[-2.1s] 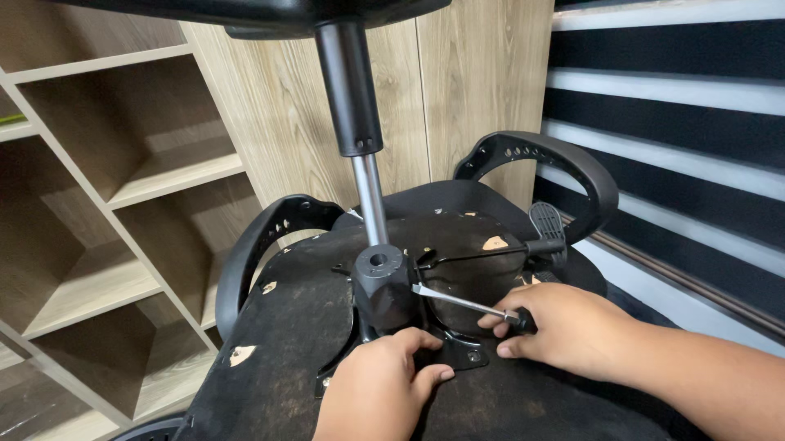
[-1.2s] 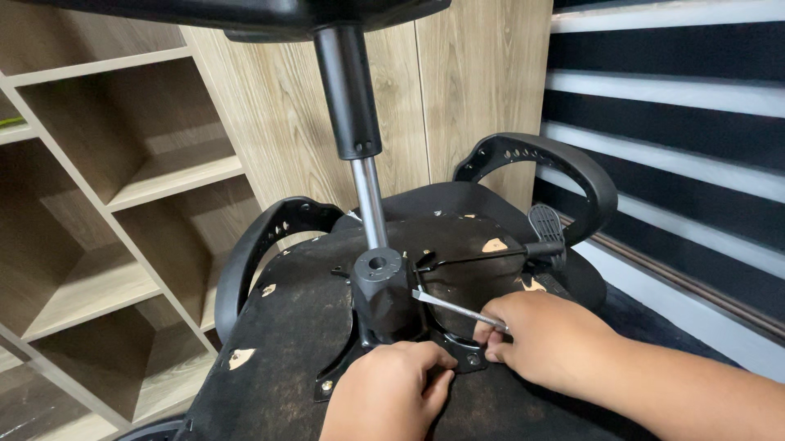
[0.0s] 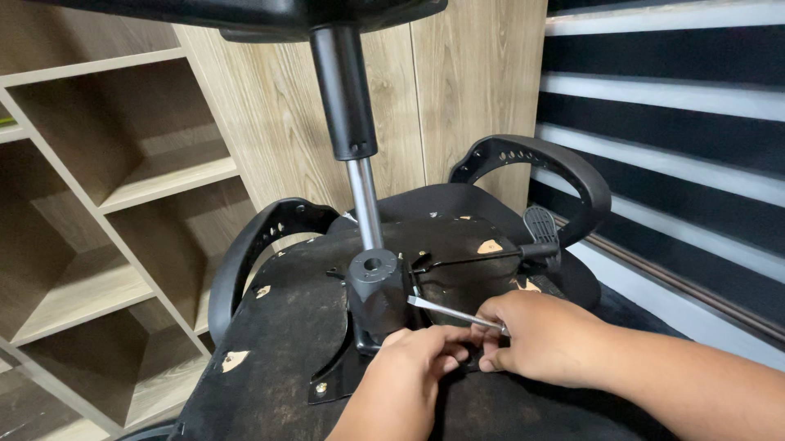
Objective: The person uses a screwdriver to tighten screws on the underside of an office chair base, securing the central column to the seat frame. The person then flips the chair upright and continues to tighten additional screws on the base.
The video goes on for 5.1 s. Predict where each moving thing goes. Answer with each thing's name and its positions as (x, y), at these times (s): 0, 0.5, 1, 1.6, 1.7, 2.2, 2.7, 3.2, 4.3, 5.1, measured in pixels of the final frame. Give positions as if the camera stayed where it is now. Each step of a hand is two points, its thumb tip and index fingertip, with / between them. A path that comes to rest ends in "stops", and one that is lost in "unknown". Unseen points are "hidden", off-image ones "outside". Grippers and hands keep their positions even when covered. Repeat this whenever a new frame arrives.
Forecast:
black-handled flathead screwdriver: (502, 328) (506, 330) (507, 323) (508, 336) (506, 334) (492, 334) (491, 340) (534, 371) (491, 215) (470, 239)
left hand: (444, 364)/(472, 338) (473, 362)/(467, 349) (472, 351)/(470, 343) (475, 359)/(473, 340) (469, 353)/(465, 339) (469, 358)/(467, 351) (461, 369)/(465, 366) (476, 364)/(466, 355) (474, 361)/(460, 316) (474, 362)/(458, 354)
right hand: (480, 368)/(487, 345) (481, 369)/(482, 343) (486, 366)/(497, 349) (484, 362)/(488, 349) (483, 355)/(482, 349) (486, 350)/(478, 347) (495, 352)/(490, 334) (486, 334)/(473, 350) (496, 221)/(473, 266) (468, 263)/(465, 294)

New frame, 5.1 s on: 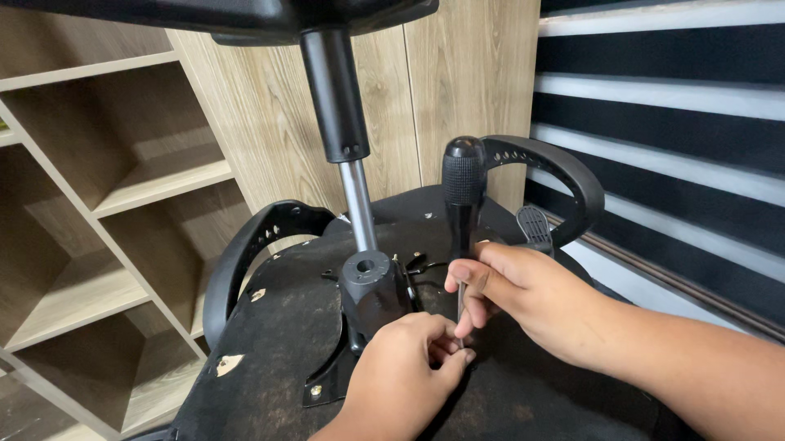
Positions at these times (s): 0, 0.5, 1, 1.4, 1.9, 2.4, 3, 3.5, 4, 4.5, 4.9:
black-handled flathead screwdriver: (462, 239) (438, 252) (429, 242) (444, 236) (440, 244) (442, 242) (453, 238) (453, 239) (452, 238) (454, 239) (445, 243)
right hand: (460, 263)/(458, 294) (440, 278)/(445, 295) (434, 197)/(414, 146) (448, 185)/(426, 142) (443, 198)/(422, 144) (436, 212)/(435, 137) (455, 203)/(445, 134) (448, 211)/(444, 138) (452, 200)/(438, 134) (451, 203)/(436, 134) (442, 217)/(414, 149)

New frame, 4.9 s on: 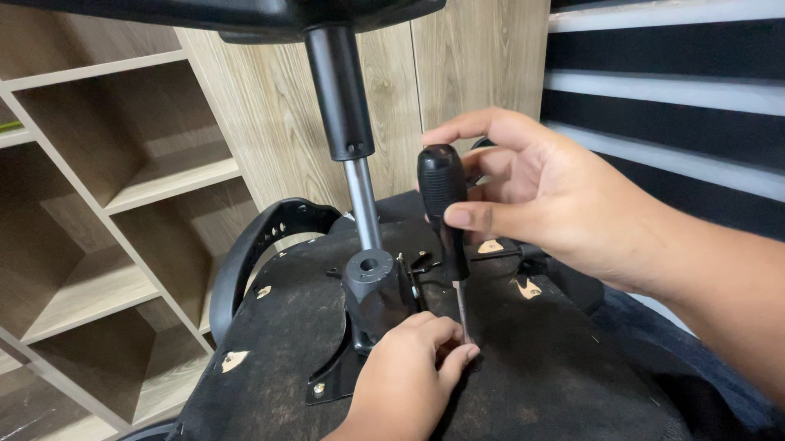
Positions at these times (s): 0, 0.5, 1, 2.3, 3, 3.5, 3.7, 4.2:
black-handled flathead screwdriver: (453, 245) (465, 248) (462, 243) (459, 253) (449, 262) (454, 257) (450, 262) (461, 255)
left hand: (478, 353)/(461, 348) (486, 367)/(468, 359) (475, 356)/(455, 355) (480, 361)/(467, 352) stops
right hand: (450, 219)/(422, 150) (457, 208)/(439, 156) (452, 206)/(438, 144) (453, 200)/(442, 157) (451, 223)/(422, 169) (451, 220)/(431, 170) (453, 235)/(439, 178) (430, 216)/(455, 165)

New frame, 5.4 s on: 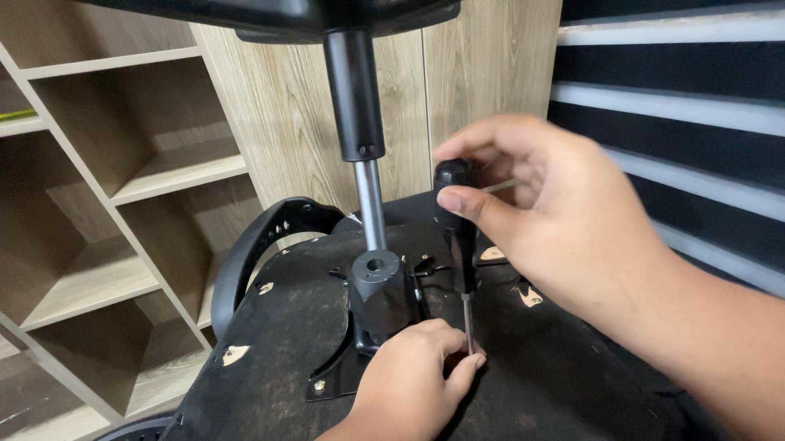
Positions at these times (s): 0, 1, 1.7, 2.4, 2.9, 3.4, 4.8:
black-handled flathead screwdriver: (462, 257) (472, 255) (469, 254) (469, 257) (476, 253) (485, 254) (513, 269)
left hand: (481, 365)/(471, 362) (480, 368)/(472, 359) (480, 368)/(470, 366) (484, 377)/(474, 363) (485, 377)/(462, 370) (487, 381)/(465, 358) (491, 369)/(470, 362)
right hand: (446, 205)/(439, 166) (458, 203)/(459, 167) (459, 198)/(438, 163) (434, 224)/(436, 169) (478, 197)/(445, 157) (472, 195)/(464, 149) (458, 188)/(497, 230)

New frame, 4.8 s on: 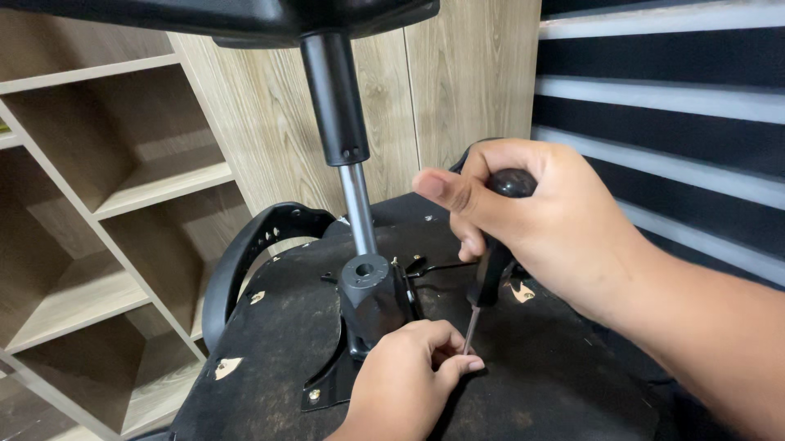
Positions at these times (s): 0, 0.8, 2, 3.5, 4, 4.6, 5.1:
black-handled flathead screwdriver: (491, 269) (459, 253) (482, 224) (456, 287) (501, 236) (502, 263) (492, 273)
left hand: (479, 368)/(458, 362) (479, 366)/(455, 358) (474, 365)/(460, 349) (441, 343)/(427, 345) (418, 354)/(409, 346) (386, 364)/(379, 360) (383, 361)/(380, 361)
right hand: (432, 191)/(473, 231) (436, 197)/(457, 150) (472, 155)/(489, 110) (434, 294)/(439, 293) (475, 208)/(499, 219) (475, 244)/(495, 257) (455, 259)/(492, 276)

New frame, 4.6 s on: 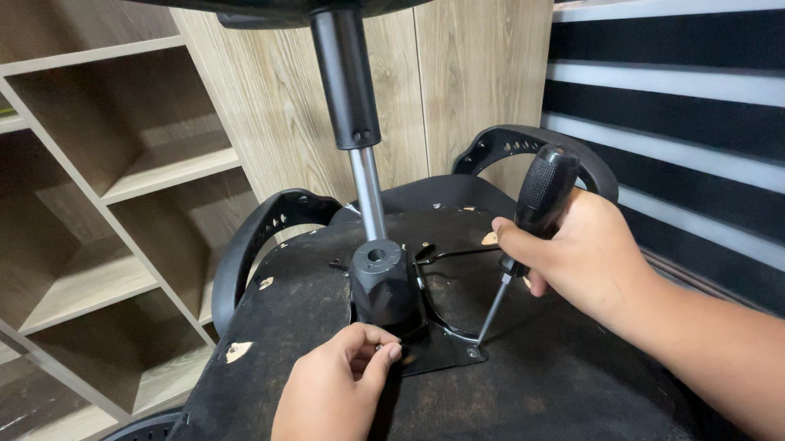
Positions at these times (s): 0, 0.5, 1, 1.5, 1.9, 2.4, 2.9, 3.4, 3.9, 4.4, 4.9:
black-handled flathead screwdriver: (519, 247) (508, 257) (508, 209) (491, 363) (484, 362) (485, 353) (486, 357) (490, 357) (498, 301) stops
left hand: (398, 347)/(390, 344) (395, 345)/(391, 344) (393, 346)/(387, 342) (395, 345)/(390, 339) (397, 344)/(391, 340) (371, 333)/(374, 332) (366, 333)/(378, 337) (387, 355)/(397, 353) (459, 351)/(465, 337) (472, 345)/(474, 335) (476, 353)/(478, 343)
right hand: (491, 227)/(512, 241) (470, 243)/(508, 260) (476, 237)/(488, 264) (502, 379)/(481, 359) (497, 383)/(472, 351) (493, 373)/(473, 345) (488, 374)/(472, 354) (487, 378)/(475, 356) (475, 324)/(486, 326) (482, 322)/(483, 321) (482, 320)/(491, 323)

